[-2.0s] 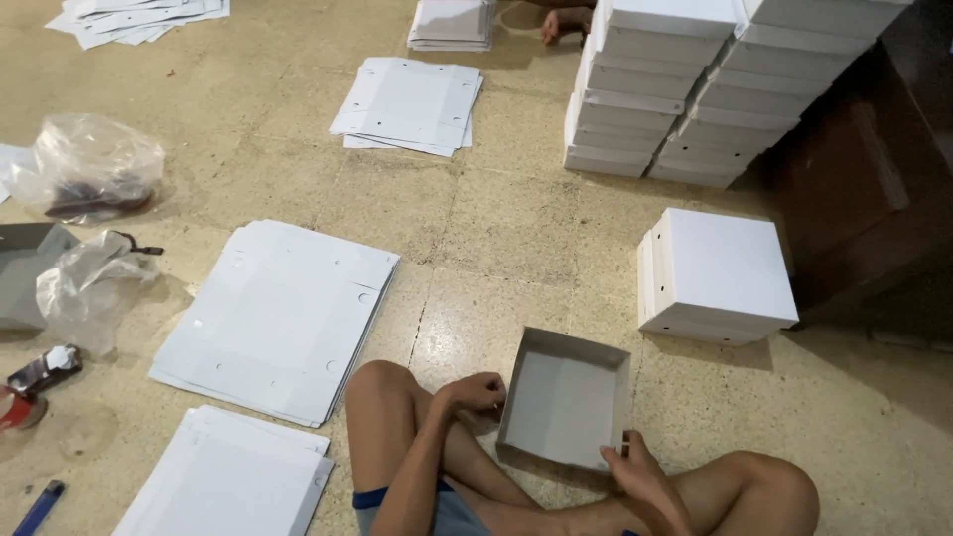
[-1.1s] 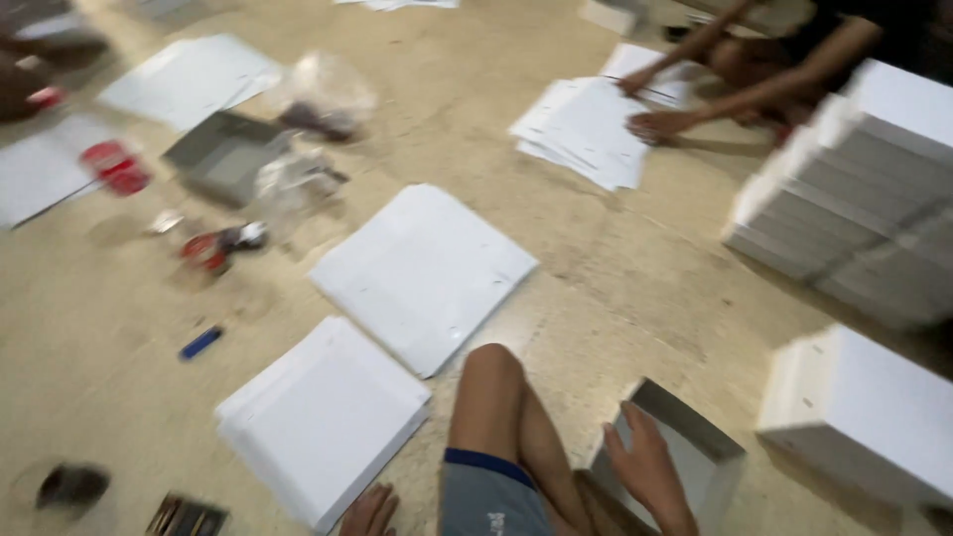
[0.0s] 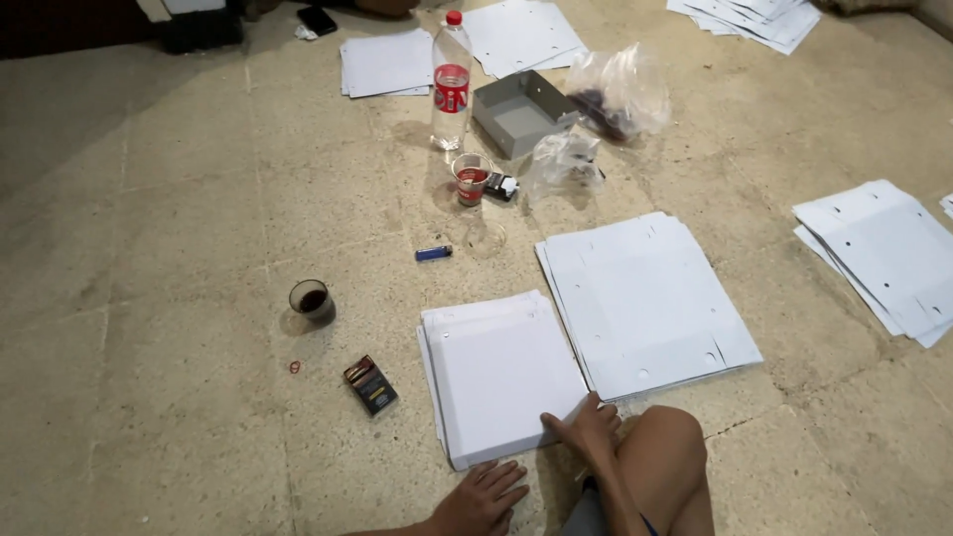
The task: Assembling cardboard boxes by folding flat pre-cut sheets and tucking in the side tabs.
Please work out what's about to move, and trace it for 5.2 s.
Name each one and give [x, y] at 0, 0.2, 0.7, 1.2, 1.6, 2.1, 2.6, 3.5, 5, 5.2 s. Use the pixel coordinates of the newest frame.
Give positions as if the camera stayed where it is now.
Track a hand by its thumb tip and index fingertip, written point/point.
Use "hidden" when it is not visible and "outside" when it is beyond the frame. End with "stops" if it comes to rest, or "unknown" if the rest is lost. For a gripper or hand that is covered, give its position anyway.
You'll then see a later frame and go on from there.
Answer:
right hand: [545, 418]/[593, 397] [549, 416]/[597, 397] [556, 415]/[590, 401] [557, 418]/[586, 410] [546, 426]/[585, 411] [544, 425]/[584, 414] [538, 429]/[583, 420] [543, 426]/[581, 421] [575, 417]/[576, 410] [583, 417]/[578, 411]

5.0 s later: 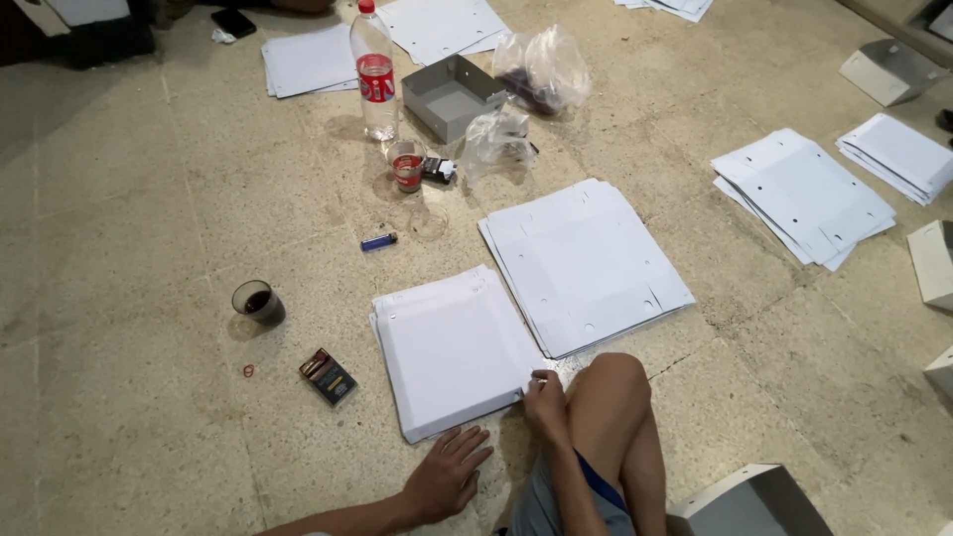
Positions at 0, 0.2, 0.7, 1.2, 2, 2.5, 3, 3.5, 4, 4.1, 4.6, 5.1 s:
left hand: [474, 478]/[488, 449] [471, 470]/[486, 452] [515, 396]/[512, 363] [517, 391]/[511, 374] [522, 384]/[522, 373] [525, 391]/[522, 375] [526, 377]/[524, 377] [524, 384]/[525, 385] [526, 389]/[526, 390] [528, 386]/[530, 385] [533, 387]/[538, 371] [527, 383]/[526, 374]

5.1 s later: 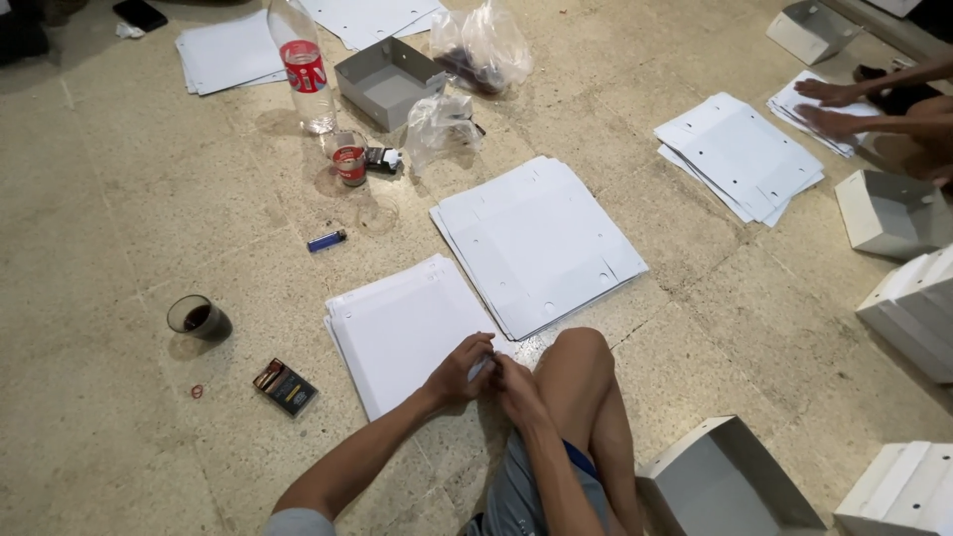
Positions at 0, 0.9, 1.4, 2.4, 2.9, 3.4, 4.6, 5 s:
deep cardboard box base, grey inside: [725, 482] [725, 482] [725, 482] [725, 482] [738, 507] hidden [772, 409] [783, 377]
shallow white and grey cardboard lid sheet: [414, 341] [403, 338] [413, 340] [503, 352] [574, 455] outside outside [678, 534]
left hand: [493, 365]/[491, 357] [492, 377]/[479, 374] [463, 350]/[451, 338] [570, 447]/[567, 439] [546, 444]/[549, 445] [709, 484]/[705, 499] [674, 469]/[682, 484] [660, 433]/[652, 447]
right hand: [493, 350]/[486, 355] [449, 311]/[445, 299] [458, 301]/[455, 299] [436, 390]/[423, 377] [728, 487]/[733, 476] unknown

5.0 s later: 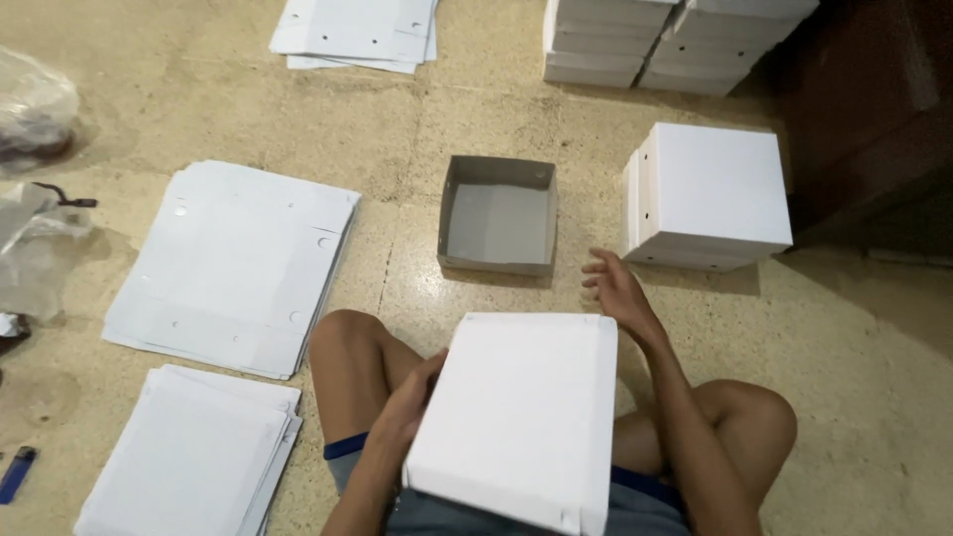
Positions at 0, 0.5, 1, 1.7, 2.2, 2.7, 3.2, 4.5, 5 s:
shallow white and grey cardboard lid sheet: [518, 417] [529, 372] [539, 339] [540, 344] [533, 340] [537, 345] [533, 346] [535, 350] [525, 347]
left hand: [443, 356]/[460, 360] [471, 333]/[475, 331] [476, 313]/[473, 320] [468, 256]/[469, 254] [484, 290]/[464, 266] [479, 284]/[476, 277] [473, 282]/[475, 278] [487, 281]/[484, 276] [505, 267]/[500, 267]
right hand: [605, 278]/[594, 253] [589, 369]/[586, 343] [589, 367]/[593, 354] [604, 351]/[610, 336] [592, 338]/[615, 330] [599, 292]/[595, 283] [585, 293]/[582, 292] [582, 296]/[574, 291] [593, 305]/[590, 298]

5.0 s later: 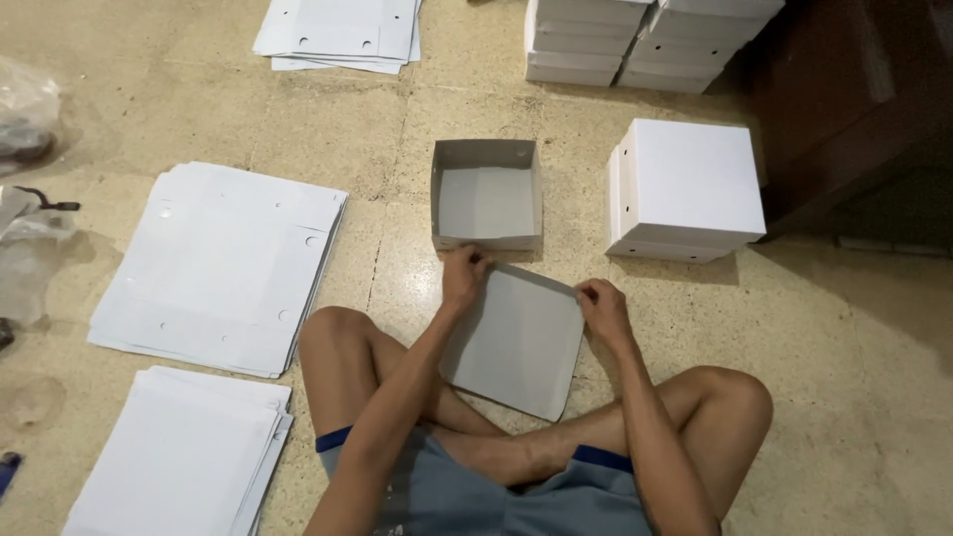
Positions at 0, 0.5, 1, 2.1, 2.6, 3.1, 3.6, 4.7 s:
shallow white and grey cardboard lid sheet: [514, 339] [529, 346] [502, 327] [485, 311] stops
left hand: [492, 261]/[488, 261] [548, 279]/[550, 269] [556, 397]/[550, 382] [536, 363]/[529, 367] [532, 359]/[529, 363] [529, 374]/[534, 364] stops
right hand: [579, 298]/[576, 291] [608, 350]/[616, 349] [562, 376]/[571, 387] [540, 362]/[538, 372] stops

